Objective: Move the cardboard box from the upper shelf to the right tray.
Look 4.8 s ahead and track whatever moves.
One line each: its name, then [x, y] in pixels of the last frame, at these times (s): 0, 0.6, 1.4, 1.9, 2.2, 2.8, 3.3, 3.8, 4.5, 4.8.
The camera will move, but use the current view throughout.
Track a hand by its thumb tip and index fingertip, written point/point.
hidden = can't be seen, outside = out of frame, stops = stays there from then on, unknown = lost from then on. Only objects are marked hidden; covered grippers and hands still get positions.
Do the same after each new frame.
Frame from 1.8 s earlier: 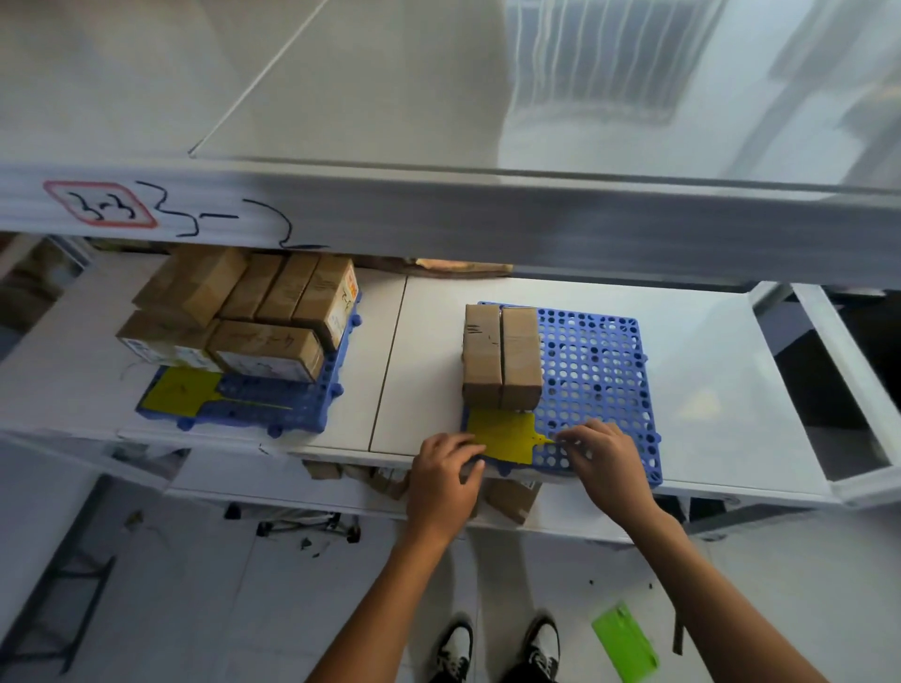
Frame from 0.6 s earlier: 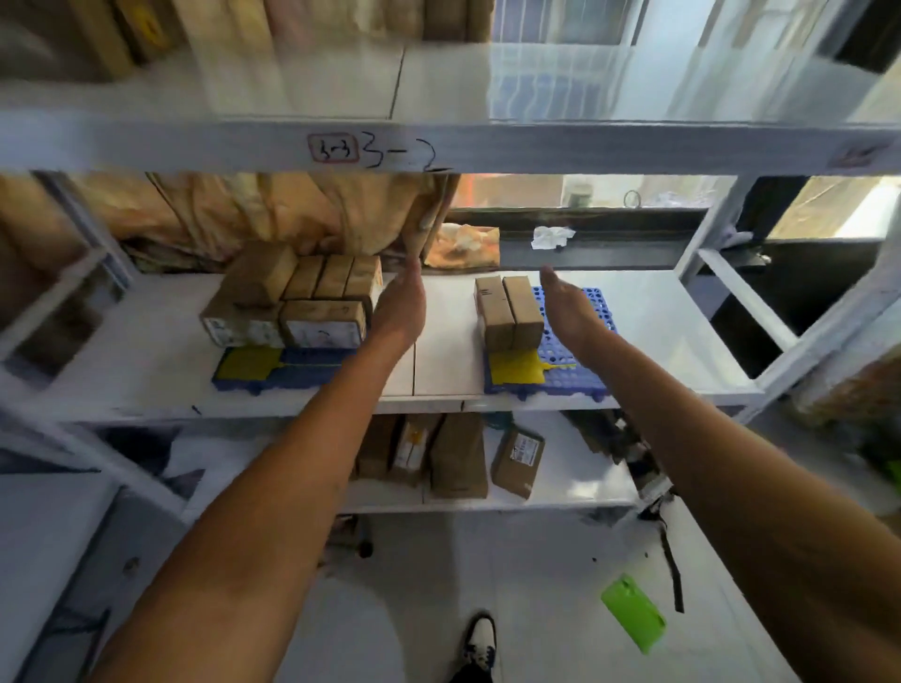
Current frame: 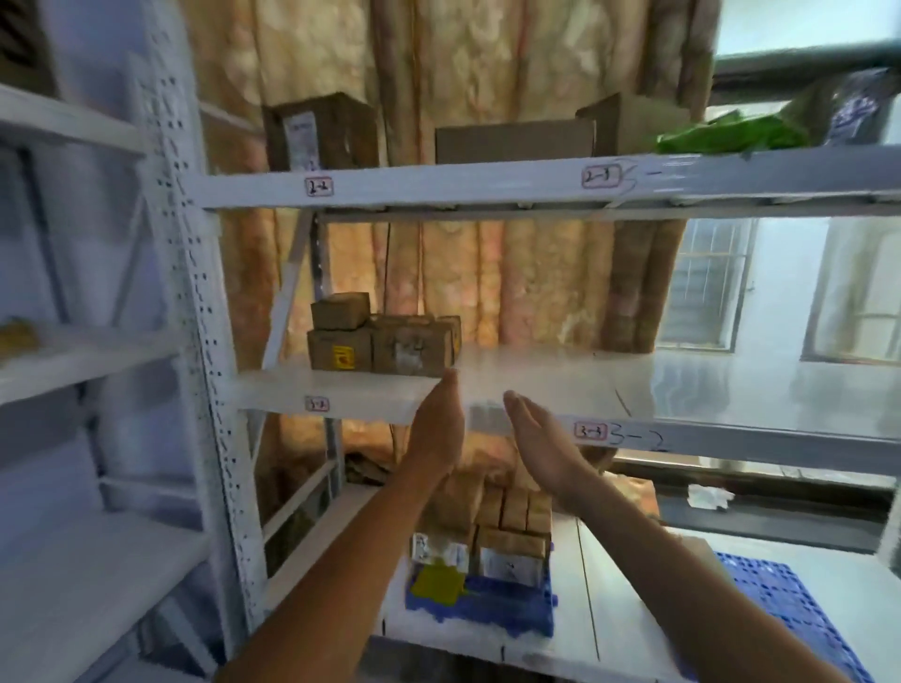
cardboard box with yellow fragile sticker: [341, 351] [341, 351] [353, 363] [361, 373] [380, 370] [389, 367] [511, 453] [782, 680] [792, 596] [784, 582]
cardboard box with black handwriting: [411, 351] [411, 351] [424, 363] [416, 355] [402, 341] [411, 361] [550, 455] outside [830, 598] [815, 569]
left hand: [452, 372]/[457, 372] [313, 324]/[319, 334] [319, 328]/[332, 349] [336, 359]/[347, 343] [357, 360]/[362, 326] [371, 360]/[383, 358] [479, 443]/[508, 460] outside [782, 625]/[786, 605] [795, 601]/[798, 591]
right hand: [508, 390]/[495, 395] [431, 330]/[459, 337] [443, 331]/[458, 344] [428, 332]/[441, 336] [422, 334]/[424, 341] [414, 340]/[426, 350] [559, 469]/[567, 453] outside [780, 624]/[834, 588] [779, 599]/[822, 569]

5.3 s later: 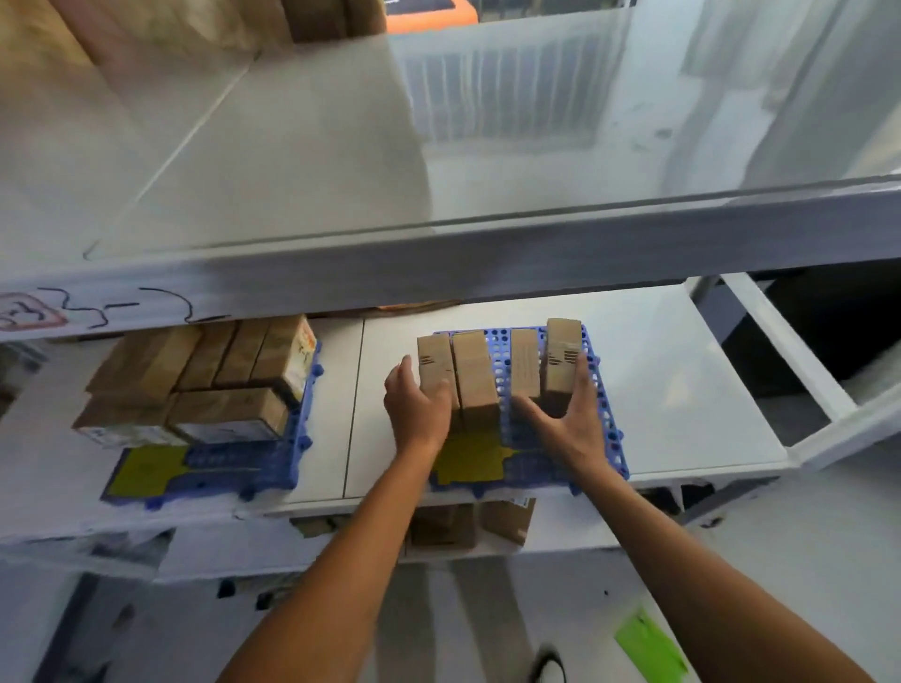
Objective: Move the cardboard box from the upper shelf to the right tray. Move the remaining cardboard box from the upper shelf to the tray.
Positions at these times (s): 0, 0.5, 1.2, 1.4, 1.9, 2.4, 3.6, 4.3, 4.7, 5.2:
left hand: [441, 379]/[409, 357] [455, 380]/[445, 363] [376, 323]/[387, 311] [284, 357]/[307, 324] outside outside outside outside unknown
right hand: [519, 395]/[578, 352] [563, 383]/[564, 368] [548, 363]/[574, 339] [432, 384]/[466, 341] outside outside outside outside unknown

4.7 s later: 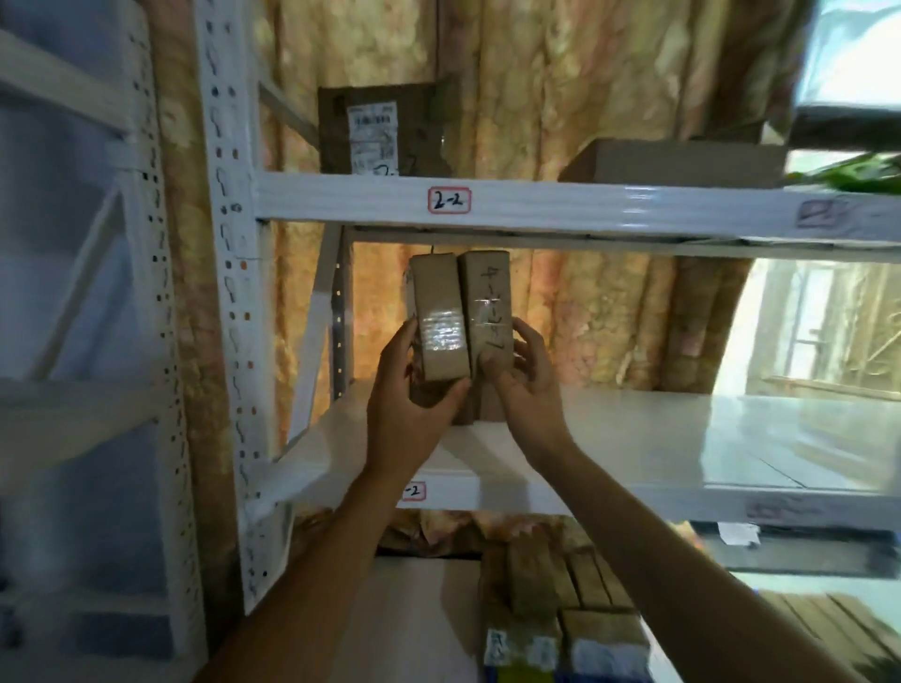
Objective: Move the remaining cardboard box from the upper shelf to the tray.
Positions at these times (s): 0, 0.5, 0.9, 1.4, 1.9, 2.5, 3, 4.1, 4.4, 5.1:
taped cardboard box with handwritten numbers: [489, 310] outside outside outside [835, 598] [842, 603] stops
small taped cardboard box: [438, 315] outside outside [895, 643] [793, 597] stops
left hand: [464, 379]/[414, 316] outside outside outside [857, 621]/[787, 584] [803, 590]/[750, 579] [791, 566]/[757, 546] [432, 394]/[414, 350] [428, 381]/[431, 367] [422, 366]/[422, 371]
right hand: [488, 352]/[509, 317] outside outside outside [854, 605]/[855, 604] outside/[897, 621] [883, 590]/[843, 571] [462, 395]/[478, 398] [455, 393]/[468, 399] [471, 373]/[473, 390]

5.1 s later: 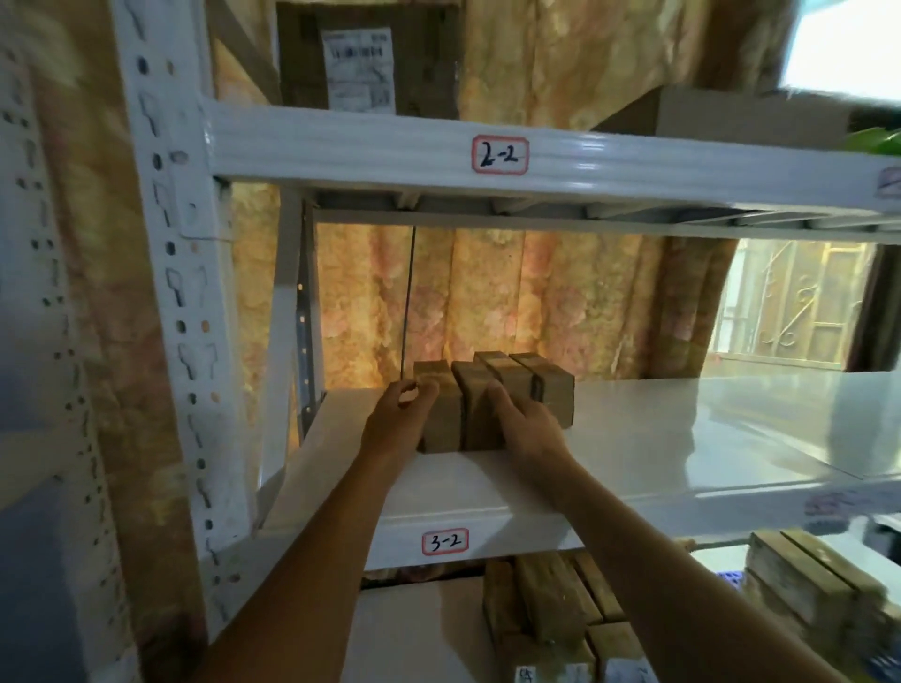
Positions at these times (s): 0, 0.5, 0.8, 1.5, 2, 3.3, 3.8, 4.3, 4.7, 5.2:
taped cardboard box with handwritten numbers: [842, 575] [842, 575] [842, 575] [842, 575] [842, 575] [850, 576] [875, 597] stops
small taped cardboard box: [798, 582] [798, 582] [798, 582] [798, 582] [798, 582] [803, 580] [837, 599] stops
small brown cardboard box: [438, 407] [569, 475] outside outside outside [865, 573] [876, 584] stops
small brown cardboard box: [479, 404] [628, 470] outside outside outside [880, 570] stops
left hand: [436, 376]/[428, 381] [585, 469]/[559, 458] outside outside outside [841, 595]/[798, 588] [804, 592]/[761, 580] [877, 592]/[802, 584] [699, 504]/[631, 483] [494, 384]/[482, 386]
right hand: [497, 382]/[490, 399] [687, 480]/[644, 507] outside outside outside outside outside outside outside/[845, 485] [602, 382]/[590, 394]

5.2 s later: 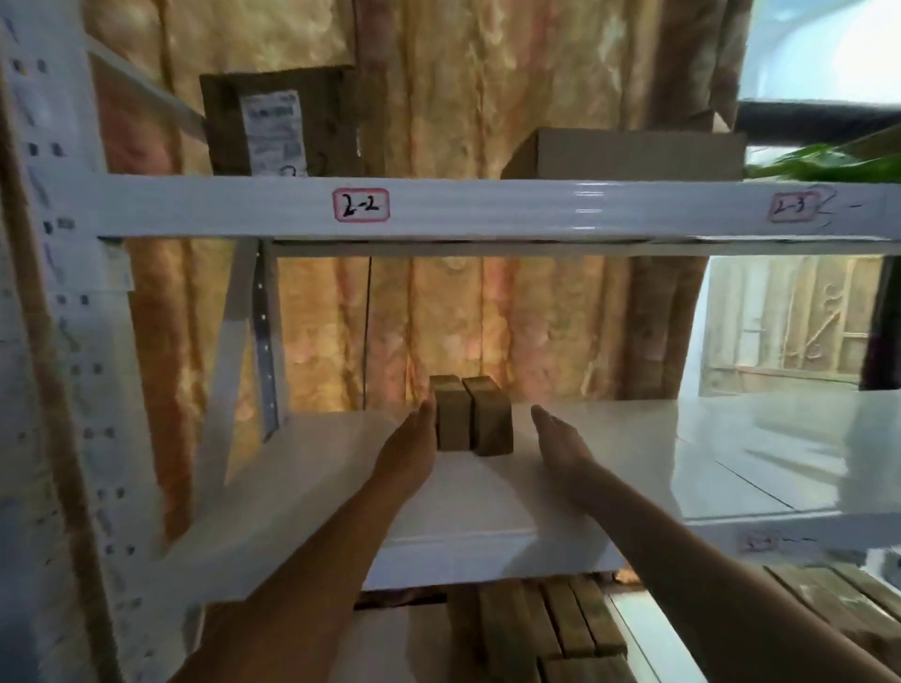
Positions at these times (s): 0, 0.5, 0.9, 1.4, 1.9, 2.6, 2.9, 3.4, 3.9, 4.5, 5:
small brown cardboard box: [450, 413] [458, 410] [542, 430] outside outside [810, 591] [803, 589] [792, 577] stops
small cardboard box with yellow sticker: [489, 415] [494, 410] [590, 419] outside outside [851, 590] [845, 587] [836, 572] stops
left hand: [426, 409]/[423, 410] [447, 394]/[449, 402] [543, 424]/[536, 425] outside outside [836, 574]/[800, 570] [833, 572]/[795, 574] [797, 594]/[753, 594] outside outside outside
right hand: [534, 406]/[532, 418] [501, 402]/[496, 403] [613, 425]/[600, 414] outside outside [870, 565]/[853, 573] [870, 565]/[856, 578] outside/[897, 606] outside outside outside

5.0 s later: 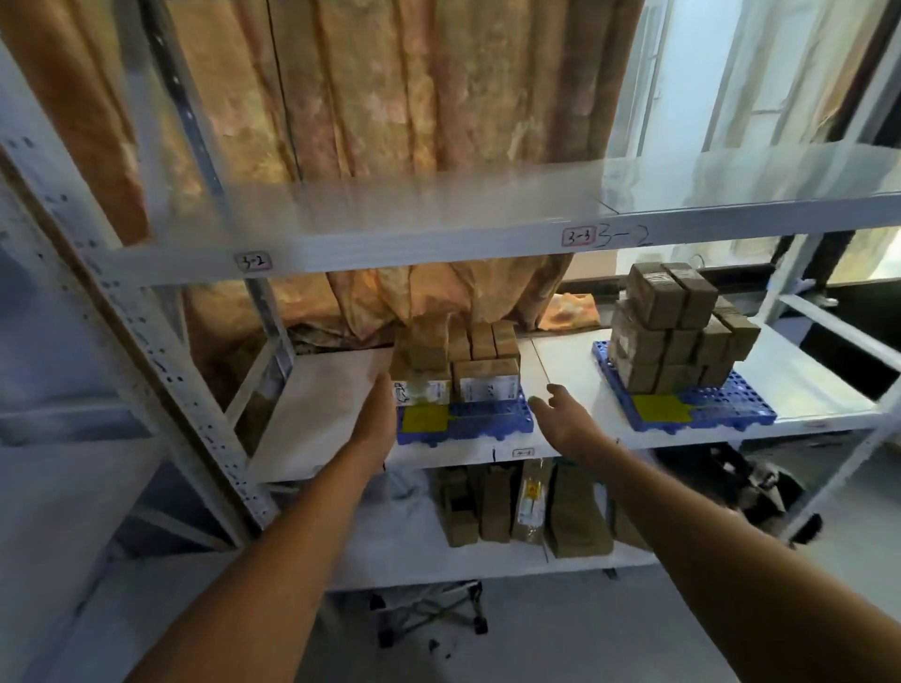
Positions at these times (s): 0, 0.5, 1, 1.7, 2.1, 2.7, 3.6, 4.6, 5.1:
small brown cardboard box: [738, 331] [738, 331] [738, 331] [738, 331] [738, 331] [738, 331] [738, 331] [736, 313] [723, 316]
left hand: [387, 372]/[400, 380] [419, 386]/[383, 372] [411, 367]/[376, 358] [392, 356]/[387, 352] [382, 363]/[381, 365] [395, 382]/[414, 390] [434, 428]/[453, 442] [645, 337]/[631, 331] [662, 329]/[662, 316]
right hand: [531, 394]/[548, 385] [499, 362]/[517, 362] [503, 354]/[523, 354] [504, 336]/[513, 334] [522, 339]/[522, 344] [540, 391]/[527, 390] [653, 432]/[644, 438] [748, 312]/[745, 307] [723, 342]/[730, 315]

